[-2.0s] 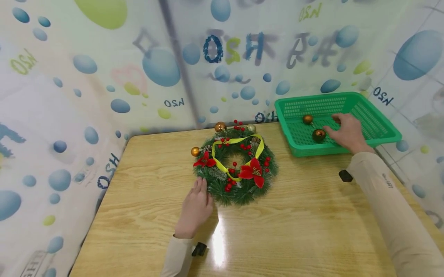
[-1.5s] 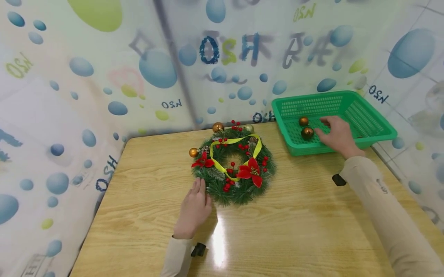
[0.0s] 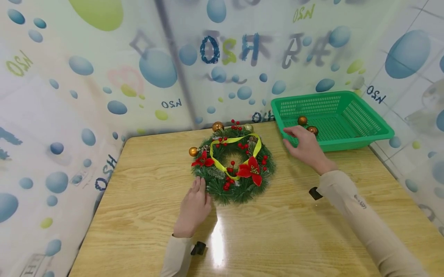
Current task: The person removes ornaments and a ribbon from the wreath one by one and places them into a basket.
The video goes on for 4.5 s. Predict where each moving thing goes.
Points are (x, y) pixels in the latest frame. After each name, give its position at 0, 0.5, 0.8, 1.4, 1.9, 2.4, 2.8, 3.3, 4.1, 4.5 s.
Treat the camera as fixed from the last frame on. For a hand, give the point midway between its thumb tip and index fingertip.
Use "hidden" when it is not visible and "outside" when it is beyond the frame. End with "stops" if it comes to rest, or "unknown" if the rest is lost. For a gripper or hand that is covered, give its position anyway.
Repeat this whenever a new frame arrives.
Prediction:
pale gold glitter ball ornament: (248, 128) (248, 128) (248, 128) (248, 128) (249, 128) (251, 130) (253, 130) (254, 132) stops
left hand: (202, 186) (202, 186) (202, 186) (202, 186) (202, 187) (199, 183) (196, 180) (193, 177) (188, 177) (191, 187)
right hand: (280, 136) (270, 149) (268, 156) (267, 164) (266, 165) (264, 168) (262, 170) (260, 173) (261, 172) (265, 159)

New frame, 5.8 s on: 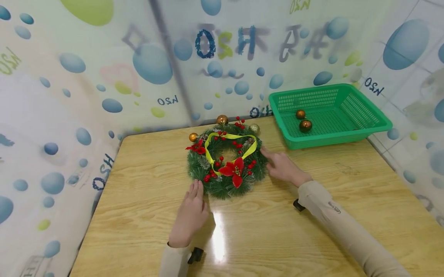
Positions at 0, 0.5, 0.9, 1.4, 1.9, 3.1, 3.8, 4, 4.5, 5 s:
pale gold glitter ball ornament: (255, 129) (257, 131) (260, 133) (264, 137) (266, 142) (268, 148) (269, 149) (268, 150) (270, 152) (271, 155)
large shiny copper ball ornament: (222, 120) (225, 120) (229, 120) (233, 120) (236, 121) (240, 124) (240, 124) (240, 124) (244, 125) (246, 126)
left hand: (198, 191) (196, 188) (193, 184) (188, 180) (184, 176) (182, 181) (192, 190) (192, 189) (191, 185) (191, 184)
right hand: (261, 157) (261, 159) (260, 162) (258, 168) (256, 173) (263, 162) (259, 160) (259, 160) (260, 163) (260, 166)

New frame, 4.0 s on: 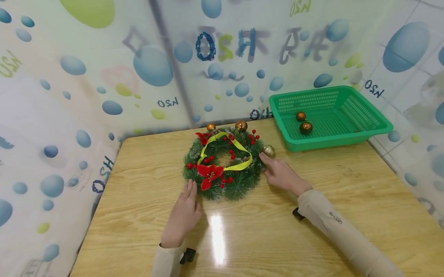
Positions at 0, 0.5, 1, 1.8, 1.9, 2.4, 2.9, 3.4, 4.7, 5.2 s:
pale gold glitter ball ornament: (268, 152) (271, 154) (272, 157) (272, 162) (273, 163) (274, 167) (274, 170) (274, 173) stops
large shiny copper ball ornament: (241, 126) (245, 127) (247, 128) (250, 131) (250, 131) (253, 134) (254, 135) (256, 137) stops
left hand: (192, 191) (191, 187) (191, 186) (189, 184) (188, 184) (187, 182) (187, 181) (187, 179) (190, 195) (191, 191)
right hand: (259, 163) (261, 165) (260, 168) (260, 174) (260, 174) (259, 177) (259, 179) (259, 182) (271, 176) (272, 173)

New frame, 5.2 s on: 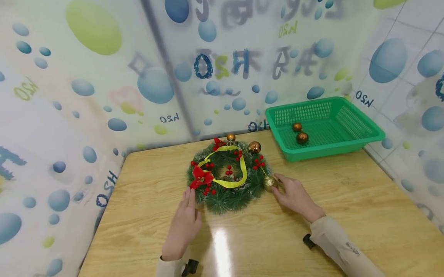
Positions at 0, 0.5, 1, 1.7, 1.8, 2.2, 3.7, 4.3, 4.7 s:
pale gold glitter ball ornament: (270, 182) (269, 181) (271, 177) (271, 172) (272, 172) (277, 164) (304, 135) (315, 133) (317, 133)
right hand: (270, 181) (266, 183) (268, 180) (269, 175) (270, 174) (274, 165) (302, 135) (312, 132) (315, 133)

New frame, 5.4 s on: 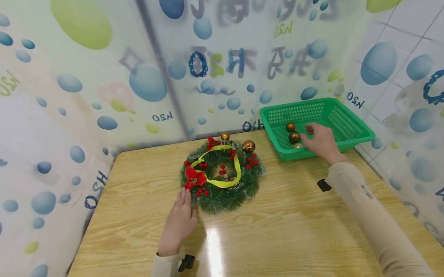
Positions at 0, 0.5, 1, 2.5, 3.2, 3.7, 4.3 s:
right hand: (300, 130) (277, 134) (254, 139) (244, 147) (242, 148) (240, 148) (237, 151)

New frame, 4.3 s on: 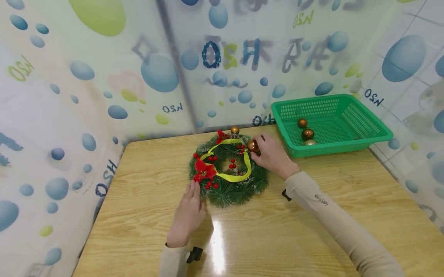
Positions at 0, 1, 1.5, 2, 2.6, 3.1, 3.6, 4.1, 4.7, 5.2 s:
large shiny copper ball ornament: (253, 145) (282, 136) (296, 132) (314, 126) (328, 123) (334, 122) (340, 141) stops
right hand: (249, 146) (274, 136) (288, 131) (306, 126) (320, 124) (325, 122) (325, 121) (309, 126) (283, 138) (268, 151)

